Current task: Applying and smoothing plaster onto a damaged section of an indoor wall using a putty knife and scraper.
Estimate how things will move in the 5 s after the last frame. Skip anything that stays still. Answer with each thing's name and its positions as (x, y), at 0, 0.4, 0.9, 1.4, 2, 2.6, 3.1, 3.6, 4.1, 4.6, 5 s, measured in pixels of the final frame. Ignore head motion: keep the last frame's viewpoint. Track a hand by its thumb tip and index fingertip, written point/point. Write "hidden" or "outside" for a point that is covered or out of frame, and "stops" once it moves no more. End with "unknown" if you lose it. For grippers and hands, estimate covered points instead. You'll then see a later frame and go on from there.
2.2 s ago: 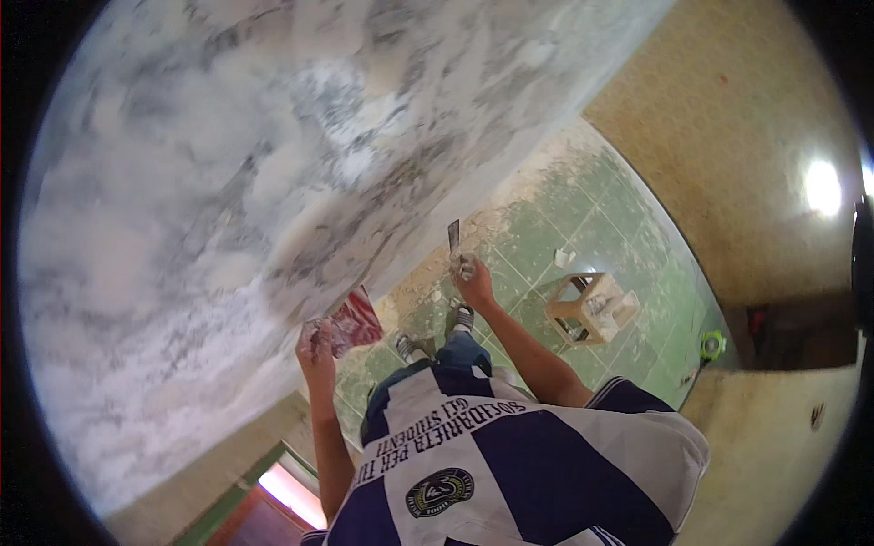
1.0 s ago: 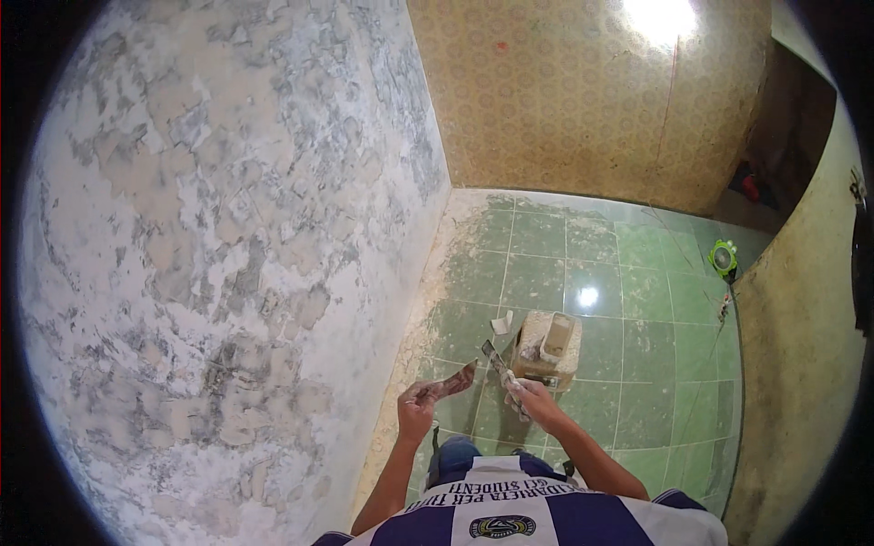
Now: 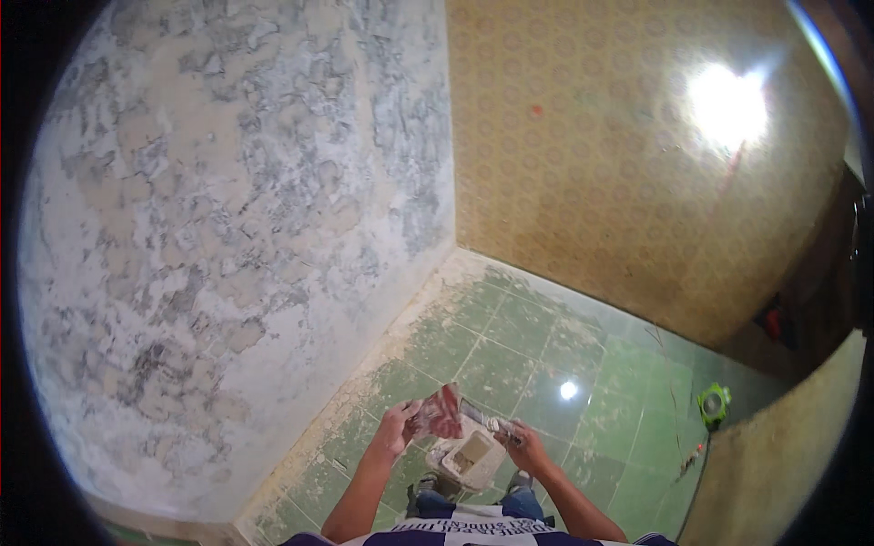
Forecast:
red and white wide scraper: (436, 415) (467, 450) (479, 515) outside (541, 527) (555, 512) (498, 535) (451, 518) (470, 506) (450, 501) (451, 487)
narrow metal putty knife: (489, 422) (508, 421) (534, 486) (534, 518) (575, 484) (584, 465) (539, 435) (503, 442) (492, 444) (475, 435) (475, 445)
left hand: (421, 402)/(426, 403) (445, 454)/(445, 456) (472, 526)/(474, 527) outside (532, 537)/(531, 538) (544, 531)/(542, 529) outside (436, 534)/(439, 526) (459, 520)/(466, 516) (445, 511)/(448, 508) (447, 493)/(447, 492)
right hand: (501, 437)/(500, 425) (526, 427)/(523, 428) (547, 490)/(542, 488) (557, 510)/(544, 503) (590, 475)/(584, 480) (605, 459)/(588, 454) (555, 435)/(551, 432) (516, 441)/(517, 435) (501, 442)/(500, 433) (482, 432)/(483, 428) (478, 444)/(482, 440)

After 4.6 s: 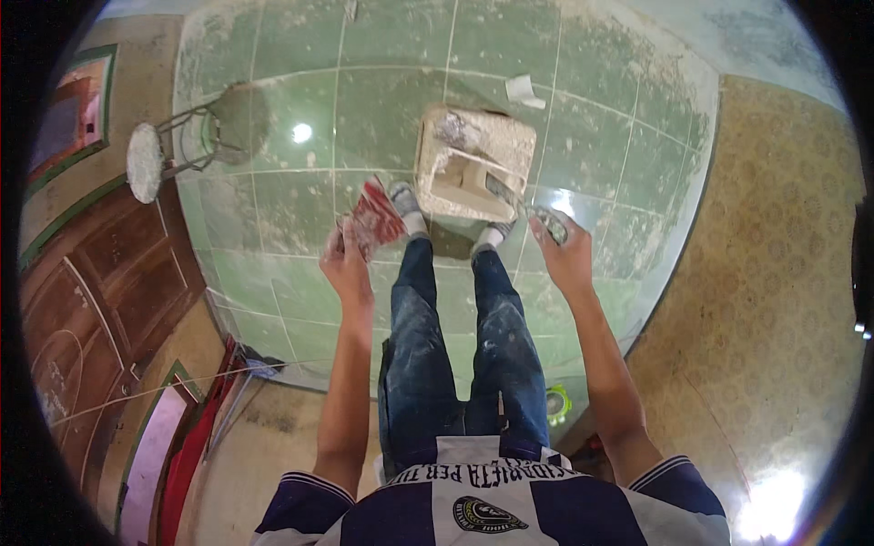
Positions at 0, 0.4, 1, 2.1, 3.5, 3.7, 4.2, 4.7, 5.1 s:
red and white wide scraper: (373, 218) (402, 198) (411, 190) (407, 194) (402, 190) (396, 195) (408, 203) stops
narrow metal putty knife: (522, 205) (496, 197) (468, 190) (459, 192) (455, 175) (455, 200) (446, 195) (453, 190) (454, 197)
left hand: (350, 225)/(360, 221) (386, 201)/(389, 194) (403, 189)/(403, 183) (400, 188)/(398, 183) (395, 185)/(395, 181) (391, 189)/(391, 184) (401, 194)/(402, 191) stops
right hand: (534, 223)/(540, 214) (502, 205)/(510, 204) (459, 194)/(476, 195) (467, 202)/(470, 186) (461, 196)/(460, 179) (467, 213)/(464, 195) (445, 205)/(456, 195) (457, 193)/(465, 198) (468, 201)/(471, 204)

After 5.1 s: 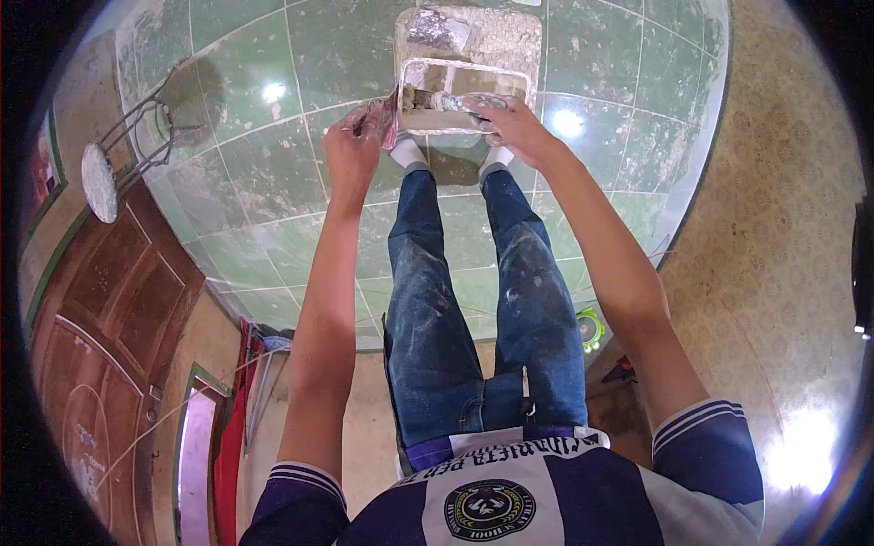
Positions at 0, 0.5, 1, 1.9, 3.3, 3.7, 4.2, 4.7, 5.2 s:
red and white wide scraper: (385, 120) (326, 137) (395, 507) outside (192, 542) (138, 502) hidden hidden hidden
narrow metal putty knife: (448, 102) (488, 120) (600, 498) outside outside (161, 509) hidden hidden hidden
left hand: (375, 110)/(373, 108) (304, 135)/(306, 133) (259, 539)/(267, 484) outside (207, 543)/(188, 529) (151, 505)/(138, 496) unknown
right hand: (468, 103)/(472, 108) (532, 150)/(518, 135) (685, 460)/(702, 453) outside outside (179, 528)/(193, 517) unknown

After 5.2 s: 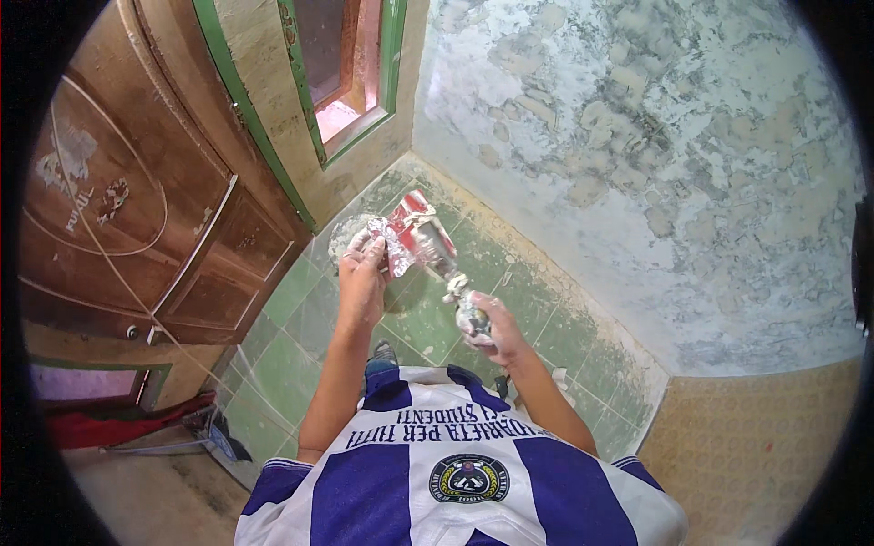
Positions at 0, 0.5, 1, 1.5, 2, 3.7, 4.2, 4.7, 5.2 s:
red and white wide scraper: (408, 231) (406, 235) (452, 194) (485, 209) (484, 224) (474, 240) (470, 211) (492, 229) (487, 232)
narrow metal putty knife: (453, 280) (472, 253) (491, 232) (543, 252) (569, 265) (564, 256) (549, 277) (516, 259) (551, 256)
left hand: (380, 238)/(381, 227) (378, 218)/(394, 214) (425, 200)/(425, 191) (448, 208)/(452, 202) (452, 219)/(460, 213) (448, 222)/(458, 218) (438, 207)/(440, 196) (475, 228)/(468, 215) (455, 222)/(462, 217)
right hand: (475, 302)/(460, 303) (491, 275)/(491, 256) (496, 259)/(499, 254) (548, 277)/(535, 282) (569, 277)/(572, 265) (572, 272)/(556, 276) (555, 296)/(547, 300) (522, 287)/(525, 275) (555, 283)/(551, 269)

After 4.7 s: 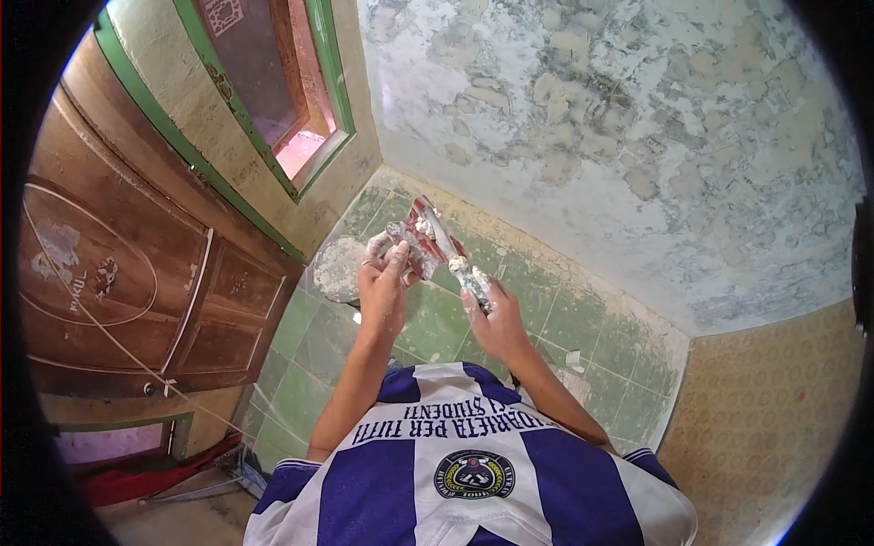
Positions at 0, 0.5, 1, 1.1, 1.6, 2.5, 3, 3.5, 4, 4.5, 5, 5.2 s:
red and white wide scraper: (422, 240) (417, 244) (391, 241) (389, 229) (398, 242) (389, 242) (392, 244) (405, 260) (398, 241) (403, 247) (392, 243) (392, 240)
narrow metal putty knife: (457, 265) (493, 254) (517, 257) (517, 247) (447, 269) (509, 252) (442, 267) (483, 255) (448, 265) (461, 265) (447, 258) (431, 279)
left hand: (402, 244)/(397, 231) (379, 243)/(391, 235) (353, 244)/(367, 231) (351, 240)/(362, 226) (372, 249)/(371, 240) (356, 247)/(369, 237) (369, 252)/(368, 241) (366, 258)/(377, 248) (367, 252)/(366, 239) (369, 249)/(373, 238) (363, 251)/(365, 239) (356, 253)/(359, 240)
right hand: (468, 293)/(473, 278) (502, 283)/(497, 267) (527, 284)/(526, 266) (524, 283)/(522, 271) (462, 299)/(461, 290) (517, 275)/(518, 262) (461, 294)/(456, 288) (490, 268)/(490, 257) (466, 292)/(466, 288) (475, 285)/(476, 276) (465, 285)/(468, 271) (457, 301)/(460, 284)

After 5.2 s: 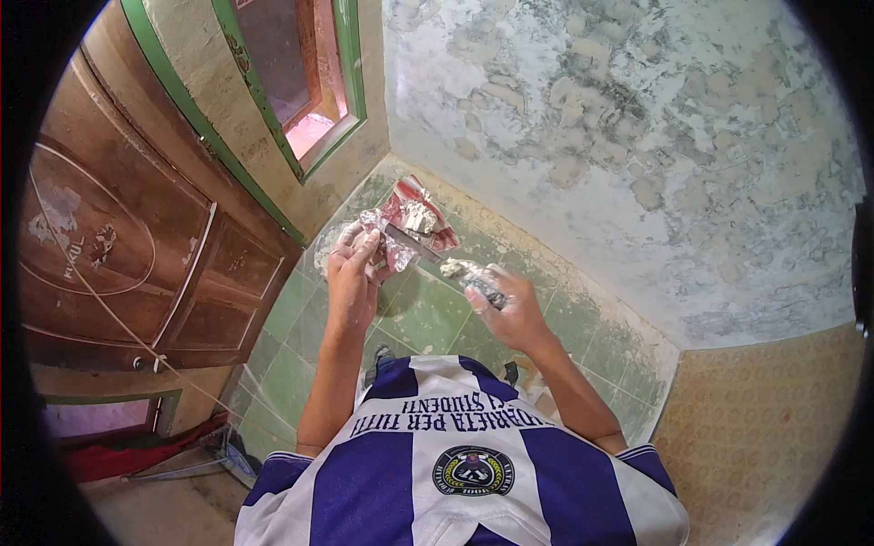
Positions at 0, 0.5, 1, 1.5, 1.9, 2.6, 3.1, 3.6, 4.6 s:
red and white wide scraper: (411, 224) (410, 225) (408, 236) (408, 255) (414, 264) (406, 264) (417, 266) (428, 240) (423, 264)
narrow metal putty knife: (448, 266) (460, 254) (474, 256) (480, 264) (471, 262) (489, 247) (464, 291) (455, 272) (493, 263)
left hand: (375, 234)/(377, 222) (375, 237)/(372, 226) (369, 244)/(375, 229) (373, 253)/(391, 237) (384, 257)/(403, 241) (372, 249)/(384, 239) (406, 264)/(413, 256) (422, 255)/(420, 240) (393, 253)/(399, 241)
right hand: (472, 290)/(476, 274) (474, 283)/(476, 271) (491, 282)/(493, 265) (503, 291)/(500, 268) (501, 270)/(485, 280) (516, 261)/(510, 267) (480, 301)/(478, 315) (473, 280)/(457, 289) (516, 286)/(510, 263)

